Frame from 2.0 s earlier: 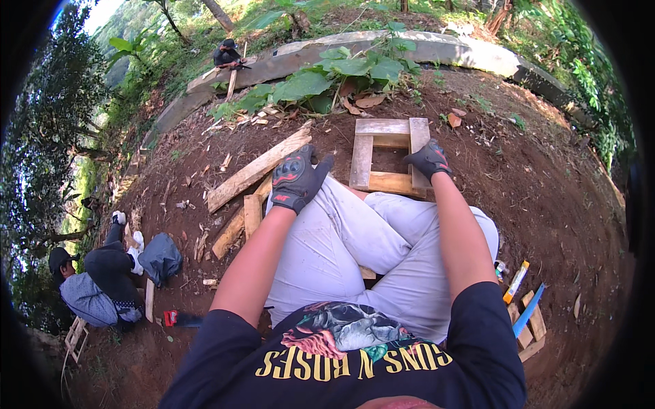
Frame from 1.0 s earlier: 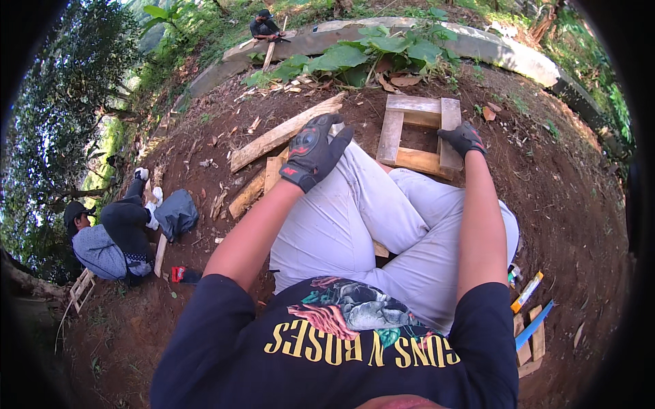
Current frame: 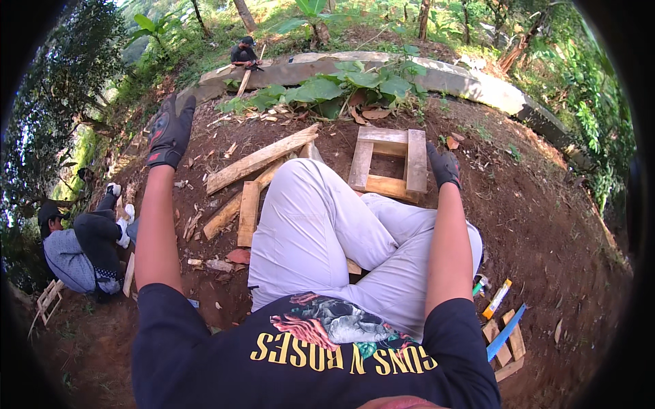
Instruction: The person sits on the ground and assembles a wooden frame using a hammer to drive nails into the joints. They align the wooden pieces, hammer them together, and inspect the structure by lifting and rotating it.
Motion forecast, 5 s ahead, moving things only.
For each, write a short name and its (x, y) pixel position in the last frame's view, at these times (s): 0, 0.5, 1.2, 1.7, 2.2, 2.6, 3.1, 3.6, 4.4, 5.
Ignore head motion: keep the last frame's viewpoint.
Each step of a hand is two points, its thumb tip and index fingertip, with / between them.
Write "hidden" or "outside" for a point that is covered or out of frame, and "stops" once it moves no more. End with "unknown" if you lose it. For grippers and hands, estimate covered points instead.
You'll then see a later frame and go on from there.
short orange-brown wooden plank: (248, 213) (248, 213) (247, 207) (248, 147) (406, 146) (394, 180) stops
left hand: (197, 106)/(174, 101) (228, 209)/(217, 209) (258, 219)/(242, 214) (251, 163)/(241, 145) (410, 169)/(397, 145) (387, 195)/(385, 170) stops
right hand: (427, 143)/(443, 154) (495, 165)/(485, 175) (471, 238)/(472, 237) stops

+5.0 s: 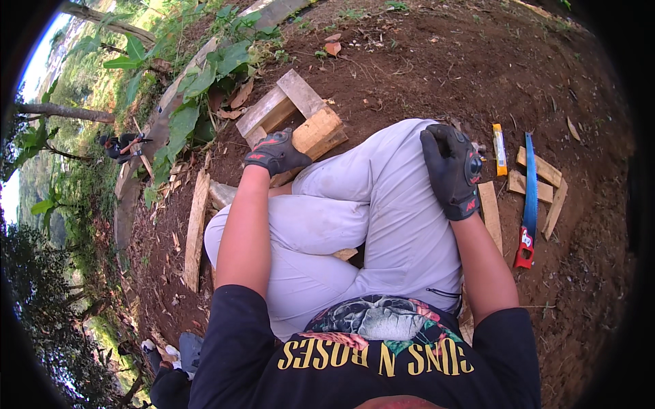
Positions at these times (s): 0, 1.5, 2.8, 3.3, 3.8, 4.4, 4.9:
flat tan wooden plank: (491, 217) (491, 217) (491, 217) (491, 217) (489, 215) (475, 129) (366, 121)
right hand: (425, 136)/(430, 132) (423, 137)/(427, 133) (419, 137)/(419, 134) (428, 135)/(432, 128) (482, 229)/(501, 217) (486, 147)/(484, 124) (395, 118)/(374, 103)

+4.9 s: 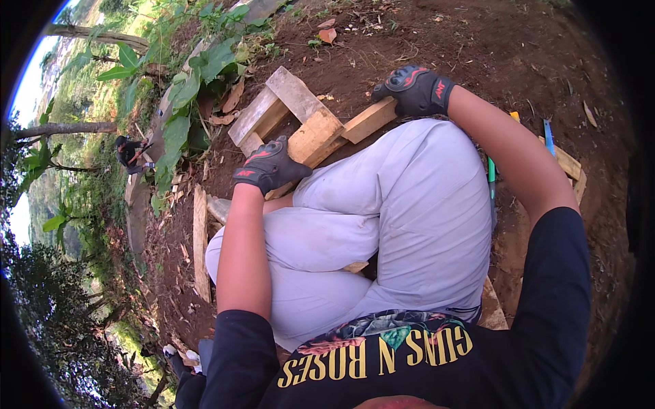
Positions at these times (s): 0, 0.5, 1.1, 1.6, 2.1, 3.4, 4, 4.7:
narrow tan wooden plank: (579, 188) (579, 188) (579, 188) (575, 195) (580, 134) (365, 118) (360, 120) (359, 118)
right hand: (404, 111)/(379, 95) (380, 117)/(364, 105) (542, 174)/(548, 171) (564, 203)/(571, 215) (569, 156)/(583, 148) (400, 123)/(374, 98) (389, 132)/(370, 102) (390, 121)/(368, 95)

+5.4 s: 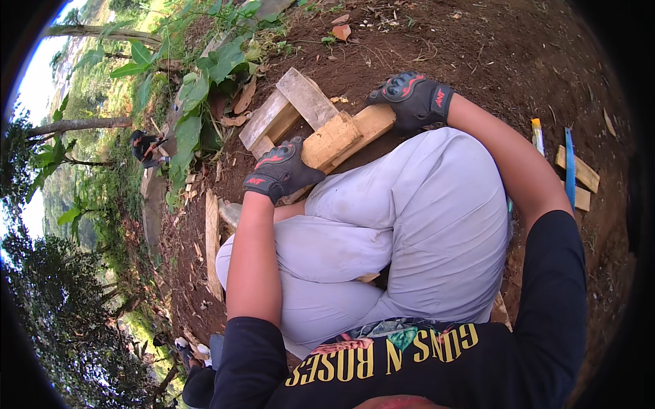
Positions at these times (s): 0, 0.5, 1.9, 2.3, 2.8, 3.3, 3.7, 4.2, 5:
left hand: (324, 177)/(298, 147) (323, 178)/(298, 149) (324, 175)/(299, 141) (321, 177)/(299, 145) (321, 181)/(296, 148) (288, 169)/(252, 147) (376, 275)/(371, 262) (183, 305)/(165, 289) (225, 247)/(210, 245)
right hand: (398, 127)/(373, 102) (399, 117)/(387, 78) (510, 229)/(527, 219) (516, 189)/(527, 181) (514, 109)/(515, 105) (526, 134)/(527, 134) (500, 161)/(502, 160) stops

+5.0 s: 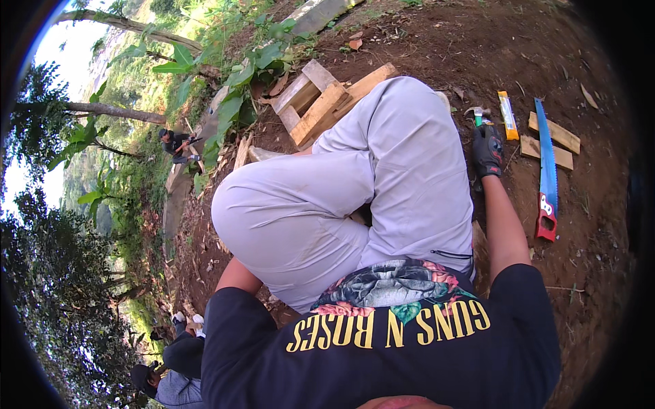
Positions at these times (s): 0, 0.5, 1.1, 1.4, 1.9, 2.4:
left hand: (243, 195)/(231, 195) (243, 216)/(227, 218) (288, 250)/(264, 262) (274, 244)/(251, 235) (254, 239)/(256, 237) (251, 238)/(255, 235)

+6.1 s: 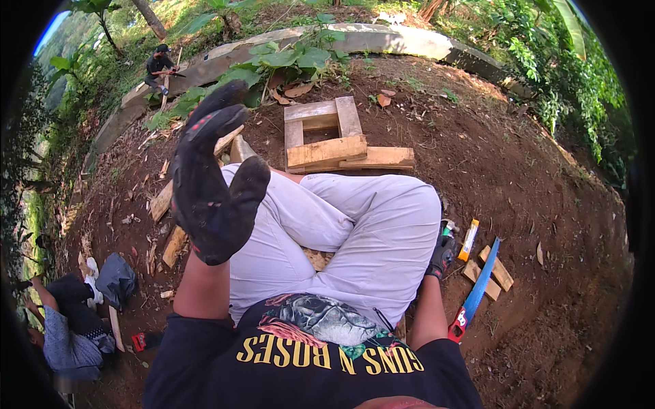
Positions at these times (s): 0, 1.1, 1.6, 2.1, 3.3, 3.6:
left hand: (266, 160)/(246, 110) (324, 157)/(326, 138) stops

